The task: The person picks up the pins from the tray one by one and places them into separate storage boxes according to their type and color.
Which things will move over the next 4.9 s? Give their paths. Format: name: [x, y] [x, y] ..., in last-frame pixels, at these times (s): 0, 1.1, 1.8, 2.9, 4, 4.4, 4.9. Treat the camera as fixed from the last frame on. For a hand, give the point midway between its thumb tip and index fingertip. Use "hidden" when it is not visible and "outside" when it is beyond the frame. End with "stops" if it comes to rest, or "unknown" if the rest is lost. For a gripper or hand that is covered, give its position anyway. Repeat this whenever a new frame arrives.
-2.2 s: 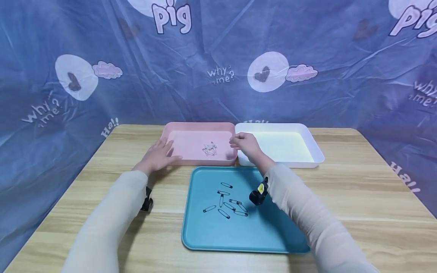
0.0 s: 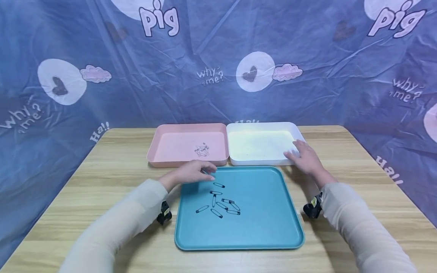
black safety pin: [219, 185] [219, 185] [220, 184] [226, 171] [247, 149] [254, 150] [259, 150]
left hand: [219, 175] [221, 184] [221, 185] [226, 172] [248, 150] [256, 150] [261, 150]

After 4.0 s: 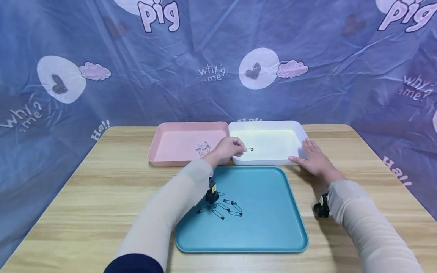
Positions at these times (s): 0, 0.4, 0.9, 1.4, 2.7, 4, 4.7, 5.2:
black safety pin: [249, 149] [257, 150] [262, 150] [258, 154] stops
left hand: [250, 150] [259, 150] [264, 150] [261, 150] [262, 146] [233, 164] [222, 178] [218, 188]

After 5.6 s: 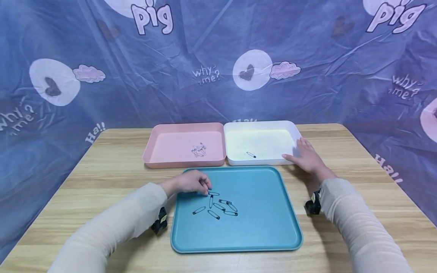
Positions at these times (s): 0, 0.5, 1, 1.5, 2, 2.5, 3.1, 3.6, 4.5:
black safety pin: [214, 193] [214, 194] [213, 189] [222, 173] [233, 160] [242, 151] [252, 148] [260, 148] [254, 150]
left hand: [212, 193] [212, 194] [211, 190] [221, 175] [233, 162] [242, 152] [252, 149] [260, 149] [255, 149]

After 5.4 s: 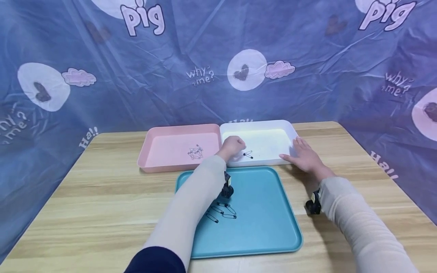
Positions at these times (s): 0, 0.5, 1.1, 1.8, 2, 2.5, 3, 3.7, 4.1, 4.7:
left hand: [251, 147] [244, 149] [234, 154] [221, 166] [220, 170] [218, 183] [215, 193] [214, 199] stops

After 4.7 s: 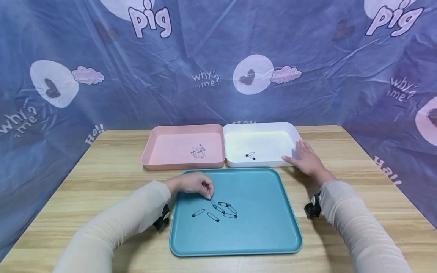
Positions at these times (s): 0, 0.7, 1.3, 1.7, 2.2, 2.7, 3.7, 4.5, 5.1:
black safety pin: [213, 203] [218, 189] [230, 177] [238, 167] [244, 154] [250, 150] [252, 148] [249, 151] [248, 152]
left hand: [214, 198] [217, 186] [230, 174] [238, 164] [245, 152] [251, 149] [254, 148] [248, 151] [251, 147]

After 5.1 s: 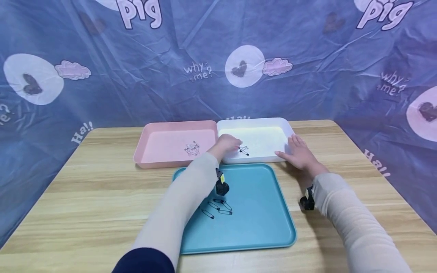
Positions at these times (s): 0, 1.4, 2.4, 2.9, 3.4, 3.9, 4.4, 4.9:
black safety pin: [219, 201] [219, 201] [219, 201] [220, 201] [221, 197] [216, 188] [219, 180] [225, 171]
black safety pin: [227, 206] [227, 206] [227, 206] [227, 206] [226, 203] [221, 196] stops
left hand: [246, 143] [230, 169] [222, 194] [221, 200] [220, 197] [216, 187] [219, 178] [225, 167]

